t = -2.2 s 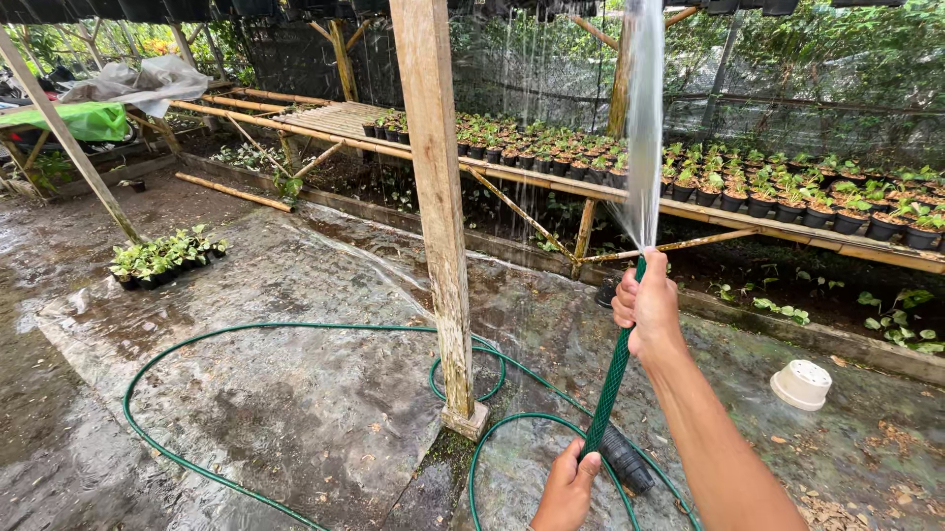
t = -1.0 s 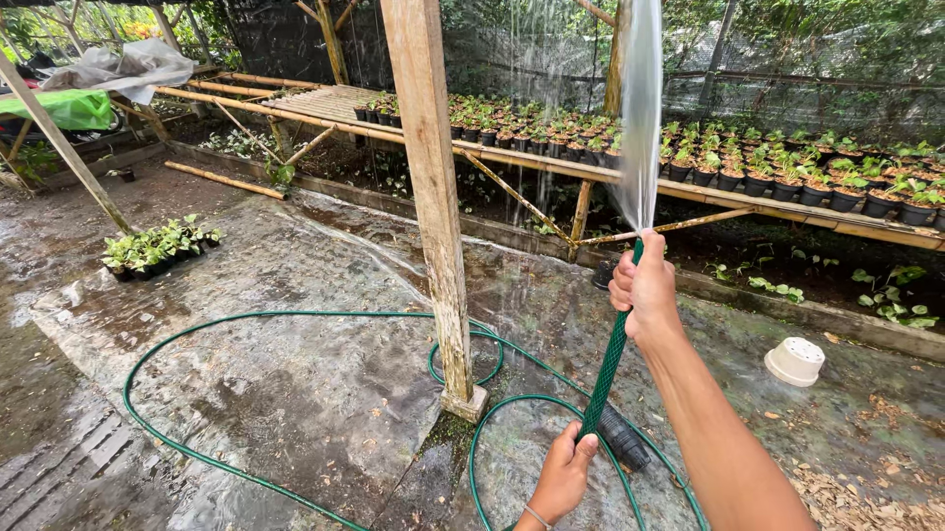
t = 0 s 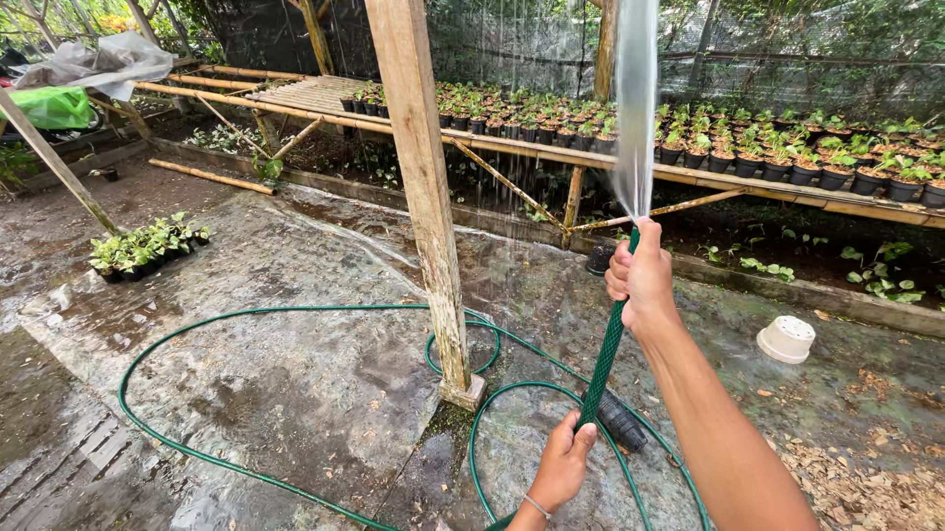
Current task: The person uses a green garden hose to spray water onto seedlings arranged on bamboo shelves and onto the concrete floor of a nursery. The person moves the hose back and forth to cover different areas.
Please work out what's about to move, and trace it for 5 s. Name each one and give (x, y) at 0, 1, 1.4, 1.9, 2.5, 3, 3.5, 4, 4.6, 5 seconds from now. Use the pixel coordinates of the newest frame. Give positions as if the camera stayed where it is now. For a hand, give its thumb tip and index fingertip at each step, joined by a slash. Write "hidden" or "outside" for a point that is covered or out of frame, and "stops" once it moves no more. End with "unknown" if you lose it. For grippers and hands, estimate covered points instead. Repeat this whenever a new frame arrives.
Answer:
green garden hose: (605, 358) (683, 414) (693, 416) (691, 403) (691, 407) (687, 410) (681, 416) (667, 438) (666, 452) (665, 452)
left hand: (594, 425)/(596, 428) (660, 476)/(653, 484) (667, 476)/(657, 487) (664, 464)/(656, 475) (665, 469)/(661, 474) (662, 470)/(654, 481) (656, 478)/(649, 485) (644, 495)/(638, 503) (639, 509)/(632, 514) (642, 506)/(636, 516)
right hand: (647, 218)/(636, 262) (757, 273)/(735, 323) (770, 276)/(748, 325) (767, 264)/(746, 310) (767, 270)/(747, 317) (761, 270)/(742, 319) (753, 281)/(732, 330) (737, 309)/(718, 360) (736, 326)/(714, 377) (737, 324)/(714, 374)

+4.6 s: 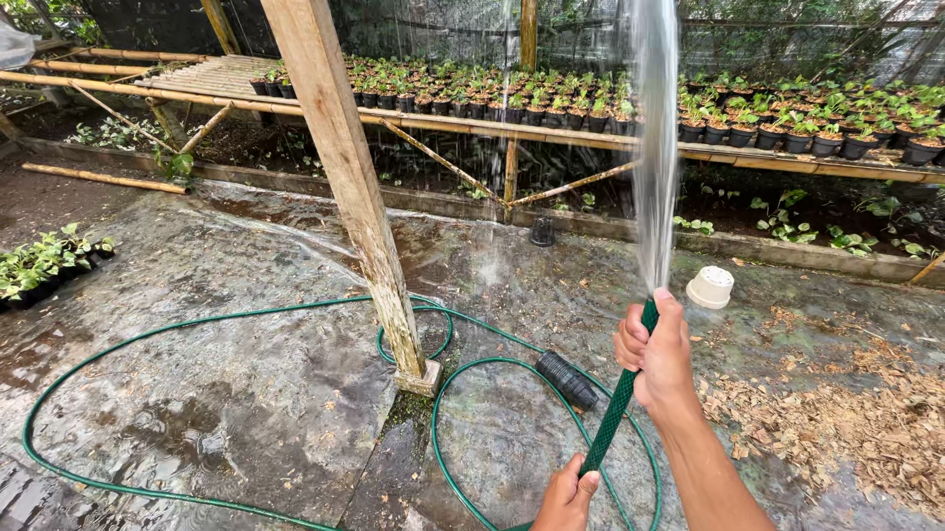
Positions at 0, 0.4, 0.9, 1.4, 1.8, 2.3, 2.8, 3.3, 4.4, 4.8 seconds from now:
green garden hose: (614, 413) (613, 413) (612, 407) (611, 401) (612, 401) (621, 409) (674, 407) (682, 407) (674, 415) (670, 419)
left hand: (595, 468)/(589, 474) (598, 466)/(593, 475) (595, 463)/(591, 471) (594, 456)/(593, 457) (595, 457)/(594, 458) (602, 464)/(597, 469) (642, 461)/(627, 475) (652, 462)/(637, 475) (640, 471)/(630, 482) (640, 475)/(630, 488)
right hand: (665, 287)/(650, 338) (666, 285)/(649, 335) (663, 280)/(649, 330) (663, 270)/(648, 321) (664, 270)/(649, 321) (684, 281)/(665, 333) (781, 276)/(745, 330) (782, 270)/(752, 324) (765, 287)/(736, 336) (760, 296)/(730, 344)

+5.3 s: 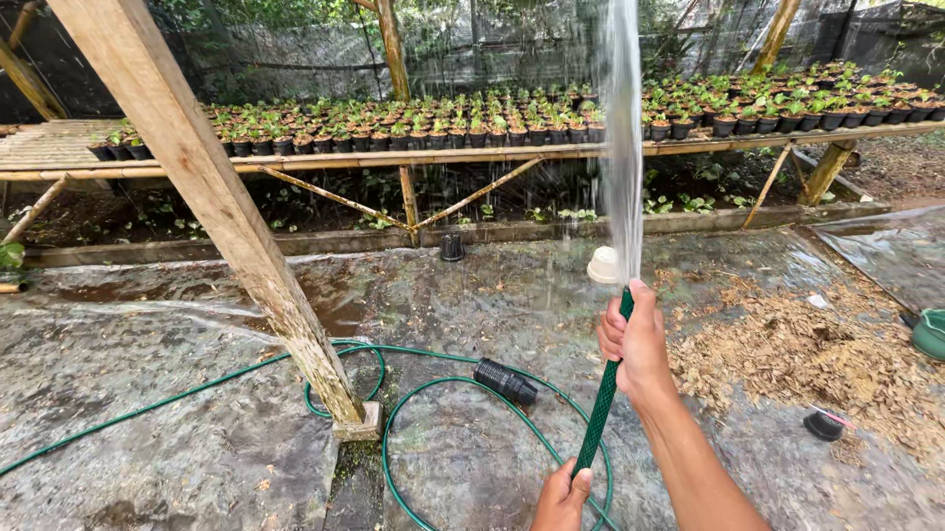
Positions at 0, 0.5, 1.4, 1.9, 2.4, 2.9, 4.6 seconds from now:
green garden hose: (601, 407) (677, 411) (799, 351) (804, 344) (802, 336) (796, 333) (771, 335)
left hand: (590, 471)/(587, 483) (656, 476)/(649, 481) (778, 413)/(769, 434) (778, 404)/(772, 419) (779, 393)/(773, 413) (771, 391)/(766, 413) (748, 393)/(745, 408)
right hand: (641, 282)/(628, 330) (721, 278)/(715, 325) (840, 207)/(842, 254) (844, 207)/(849, 250) (838, 201)/(845, 243) (832, 199)/(838, 241) (811, 203)/(812, 245)

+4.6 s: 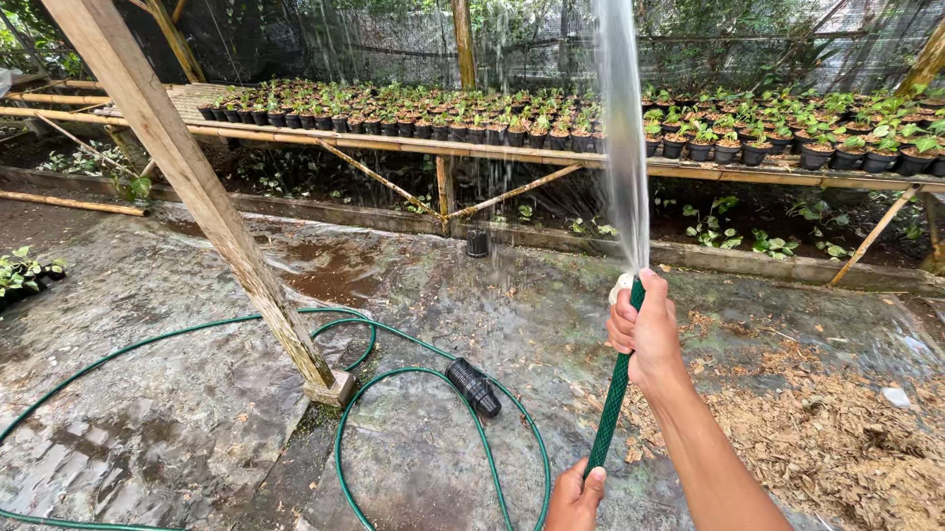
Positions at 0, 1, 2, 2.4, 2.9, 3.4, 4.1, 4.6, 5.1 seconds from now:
green garden hose: (611, 409) (651, 429) (661, 428) (660, 416) (660, 414) (664, 415) (663, 424) (661, 434) (659, 443)
left hand: (603, 465)/(603, 481) (631, 487)/(629, 502) (639, 486)/(634, 505) (639, 476)/(628, 498) (639, 472)/(626, 496) (641, 473)/(631, 495) (642, 480)/(632, 501) (642, 488)/(630, 510) (640, 495)/(630, 516)
right hand: (651, 269)/(637, 318) (733, 285)/(706, 341) (745, 280)/(720, 336) (744, 266)/(720, 323) (744, 264)/(720, 319) (748, 264)/(723, 320) (746, 276)/(721, 333) (748, 288)/(720, 346) (741, 300)/(714, 355)

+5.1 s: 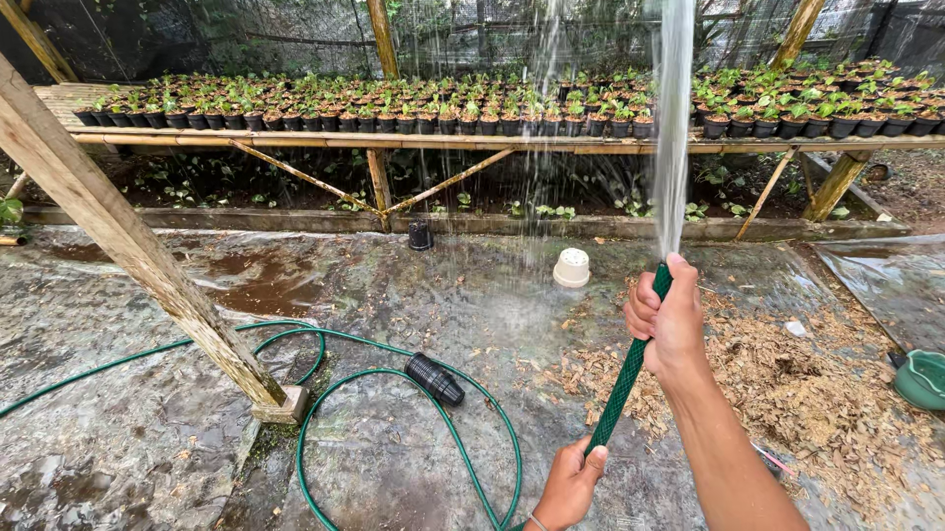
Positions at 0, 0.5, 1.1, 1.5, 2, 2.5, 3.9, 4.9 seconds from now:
green garden hose: (620, 392) (621, 391) (633, 398) (684, 420) (698, 424) (697, 423) (679, 416) (676, 415)
left hand: (606, 444)/(599, 465) (606, 444)/(600, 467) (614, 450)/(608, 474) (657, 470)/(642, 495) (670, 476)/(653, 501) (669, 473)/(652, 500) (654, 468)/(640, 496) (649, 468)/(632, 495)

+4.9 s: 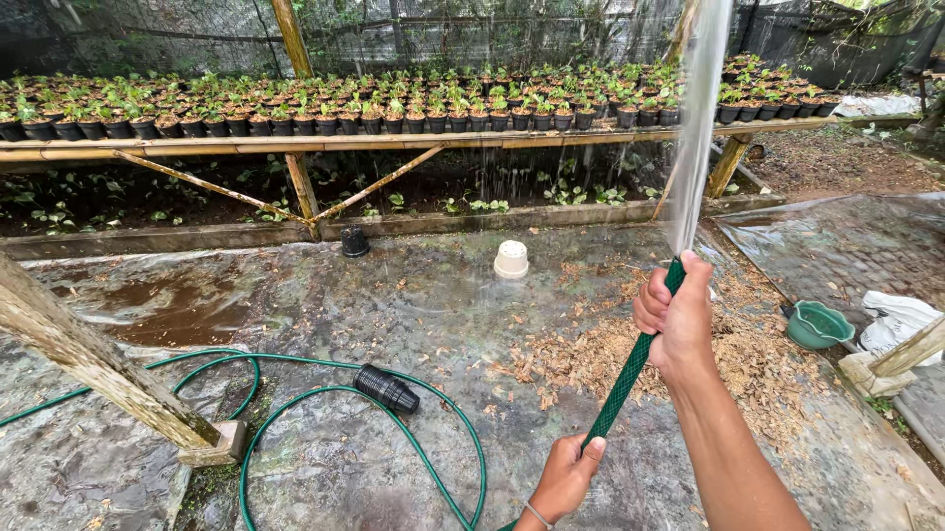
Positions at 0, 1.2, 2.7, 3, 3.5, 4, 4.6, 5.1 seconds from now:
green garden hose: (622, 386) (625, 389) outside outside outside outside outside outside
left hand: (602, 439)/(589, 467) (605, 440)/(592, 469) outside outside outside outside outside outside
right hand: (696, 248)/(673, 300) (699, 252)/(678, 303) (702, 445)/(678, 472) (690, 523)/outside outside outside outside (740, 520)/outside

